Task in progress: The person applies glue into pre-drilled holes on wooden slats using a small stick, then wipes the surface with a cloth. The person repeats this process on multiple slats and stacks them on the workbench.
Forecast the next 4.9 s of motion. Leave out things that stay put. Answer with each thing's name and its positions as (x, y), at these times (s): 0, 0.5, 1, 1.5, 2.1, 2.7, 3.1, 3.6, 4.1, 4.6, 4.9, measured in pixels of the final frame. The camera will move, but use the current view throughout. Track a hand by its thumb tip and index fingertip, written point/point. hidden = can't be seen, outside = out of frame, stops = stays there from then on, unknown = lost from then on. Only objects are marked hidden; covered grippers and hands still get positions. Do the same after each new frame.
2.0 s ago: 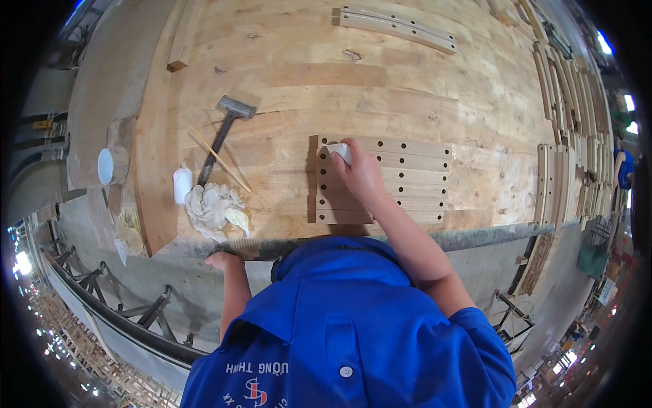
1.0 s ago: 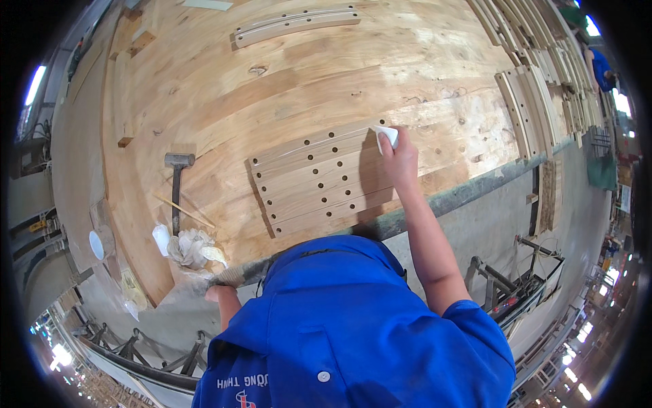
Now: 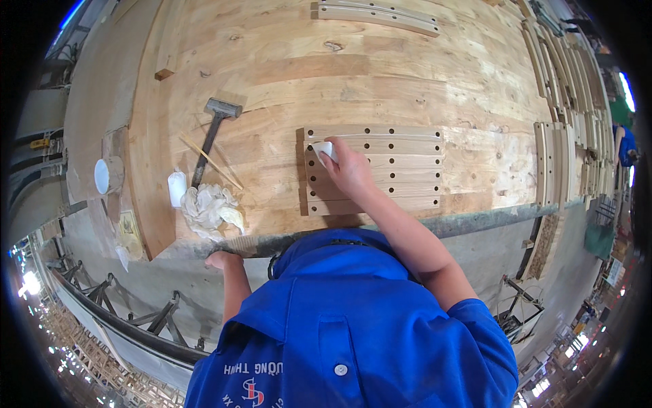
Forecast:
white glue bag: (324, 152) (384, 153) (439, 155) (357, 166) (350, 173) (421, 176) (449, 176) (347, 189) (334, 189) (393, 187) (424, 188)
left hand: (205, 253)/(212, 239) (230, 248)/(217, 257) (229, 254)/(217, 257) (234, 256)/(222, 256) (235, 258)/(222, 256) (229, 257)/(218, 255) (230, 256)/(220, 254) (230, 256)/(221, 255) (225, 244)/(223, 244) (211, 235)/(224, 233) (222, 230)/(224, 226)
right hand: (322, 154)/(329, 142) (382, 153)/(389, 143) (438, 153)/(445, 148) (357, 167)/(362, 154) (347, 175)/(354, 163) (421, 175)/(427, 167) (447, 173)/(451, 167) (347, 187)/(351, 177) (334, 190)/(341, 179) (392, 187)/(399, 181) (426, 186)/(433, 181)

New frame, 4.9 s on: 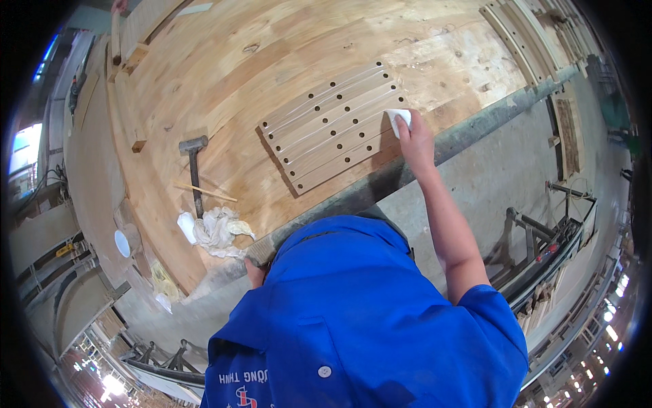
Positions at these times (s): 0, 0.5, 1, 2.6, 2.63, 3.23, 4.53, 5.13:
white glue bag: (398, 120) (364, 141) (309, 178) (310, 191) (309, 191) (364, 164) (450, 105) (420, 92)
set of drilled wooden slats: (336, 125) (336, 125) (336, 125) (336, 125) (336, 125) (336, 125) (337, 123) (276, 5)
left hand: (245, 248)/(249, 245) (258, 251)/(270, 251) (259, 248)/(271, 254) (258, 252)/(270, 255) (258, 253)/(270, 256) (258, 249)/(269, 255) (354, 160)/(370, 157) (289, 21)/(301, 22)
right hand: (397, 117)/(404, 109) (365, 140)/(369, 129) (315, 181)/(316, 166) (314, 193)/(317, 179) (312, 193)/(315, 180) (364, 164)/(367, 153) (460, 101)/(444, 100) (422, 85)/(406, 80)

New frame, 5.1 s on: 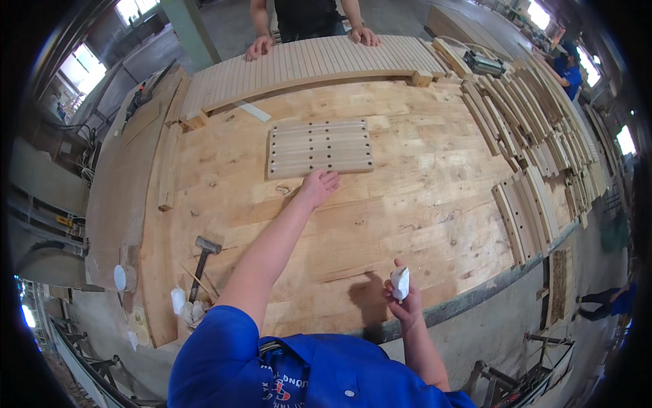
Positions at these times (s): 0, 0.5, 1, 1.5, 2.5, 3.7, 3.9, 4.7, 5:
white glue bag: (400, 283) (363, 287) (252, 324) (209, 259) stops
set of drilled wooden slats: (320, 149) (316, 127) stops
bunch of drilled wooden slats: (523, 217) (523, 217) (523, 217) (523, 217) (523, 217) (498, 225) (493, 226) (316, 285) (319, 275)
curved drilled wooden slat: hidden hidden hidden hidden hidden hidden hidden (326, 272) (327, 249)
curved drilled wooden slat: hidden hidden hidden hidden (512, 229) (483, 228) (482, 229) (316, 306) (323, 306)
left hand: (324, 172)/(334, 174) (357, 298)/(353, 287) (266, 327)/(267, 316) (222, 264)/(222, 257) (365, 299)/(367, 296) (381, 283)/(380, 284) (383, 284)/(381, 284) (318, 314)/(309, 299) (306, 305)/(305, 284)
right hand: (408, 271)/(396, 264) (375, 272)/(353, 272) (281, 317)/(272, 316) (278, 325)/(277, 317) (485, 262)/(489, 257) (492, 219)/(509, 209) (486, 224)/(501, 211) (321, 290)/(323, 271) (336, 257)/(341, 241)

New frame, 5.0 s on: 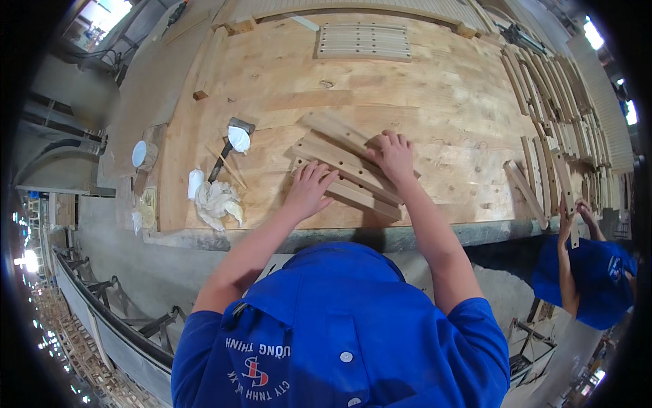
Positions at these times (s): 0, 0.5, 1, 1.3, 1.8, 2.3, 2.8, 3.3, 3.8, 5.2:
bunch of drilled wooden slats: (348, 168) (352, 166) (352, 166) (348, 165) (353, 154) (354, 154) (354, 154) (354, 154) (355, 160) (351, 175)
curved drilled wooden slat: (362, 141) (362, 143) (364, 124) (375, 127) stops
curved drilled wooden slat: (348, 196) (345, 212) (346, 211) (339, 209) (339, 209) (343, 208) (343, 206) (357, 202) (355, 183) (354, 198)
left hand: (330, 198)/(334, 173) (323, 214)/(329, 201) (327, 216)/(331, 198) (325, 170)/(323, 153) (321, 167)/(317, 151) (312, 210)/(316, 190) (299, 191)/(299, 185) (321, 200)/(317, 169) (304, 149)/(293, 131) (295, 157)/(291, 158)
right hand: (368, 153)/(375, 137) (380, 151)/(383, 141) (382, 143)/(387, 136) (382, 169)/(390, 164) (387, 179)/(404, 163) (393, 227)/(406, 221) (396, 215)/(402, 223) (395, 207)/(409, 207) (428, 163)/(435, 155) (412, 162)/(413, 161)

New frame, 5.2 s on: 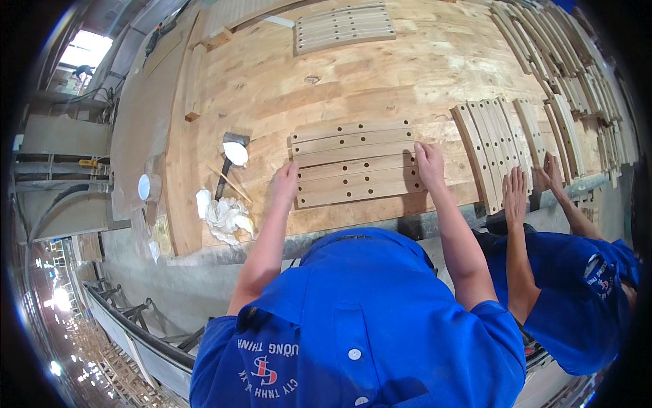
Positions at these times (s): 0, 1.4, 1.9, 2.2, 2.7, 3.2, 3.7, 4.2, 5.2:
curved drilled wooden slat: (351, 129) (341, 120) (339, 129) (343, 132) stops
pale yellow glue bag: (242, 223) (242, 223) (242, 223) (242, 223) (242, 223) (242, 223) (248, 219) (234, 209) (311, 196)
left hand: (295, 160)/(292, 161) (311, 160)/(305, 151) (280, 159)/(281, 153) (288, 158)/(286, 144) (289, 168)/(285, 155) (279, 216)/(283, 212) (256, 252)/(262, 254) (254, 213)/(262, 217) (319, 201)/(318, 197)
right hand: (416, 144)/(418, 142) (353, 129)/(355, 109) (356, 132)/(356, 117) (410, 124)/(407, 113) (425, 150)/(426, 131) (351, 168)/(348, 166) (265, 224)/(271, 214) (257, 206)/(256, 204) (331, 199)/(320, 189)

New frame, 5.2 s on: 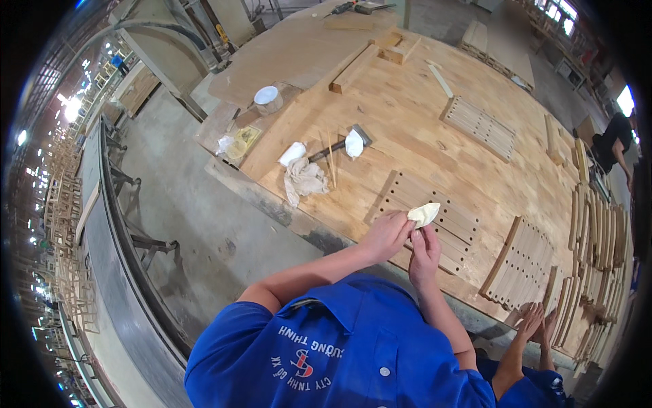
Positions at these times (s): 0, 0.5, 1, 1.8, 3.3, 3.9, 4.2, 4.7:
pale yellow glue bag: (424, 214) (447, 226) (433, 202) (387, 186) (409, 181) (405, 172) stops
left hand: (414, 224)/(410, 222) (438, 239)/(444, 242) (419, 220)/(425, 231) (385, 204)/(393, 207) (328, 229)/(329, 226) stops
right hand: (419, 230)/(415, 218) (443, 231)/(431, 216) (433, 211)/(416, 198) (390, 195)/(379, 186) (409, 195)/(415, 187) (410, 187)/(414, 180) stops

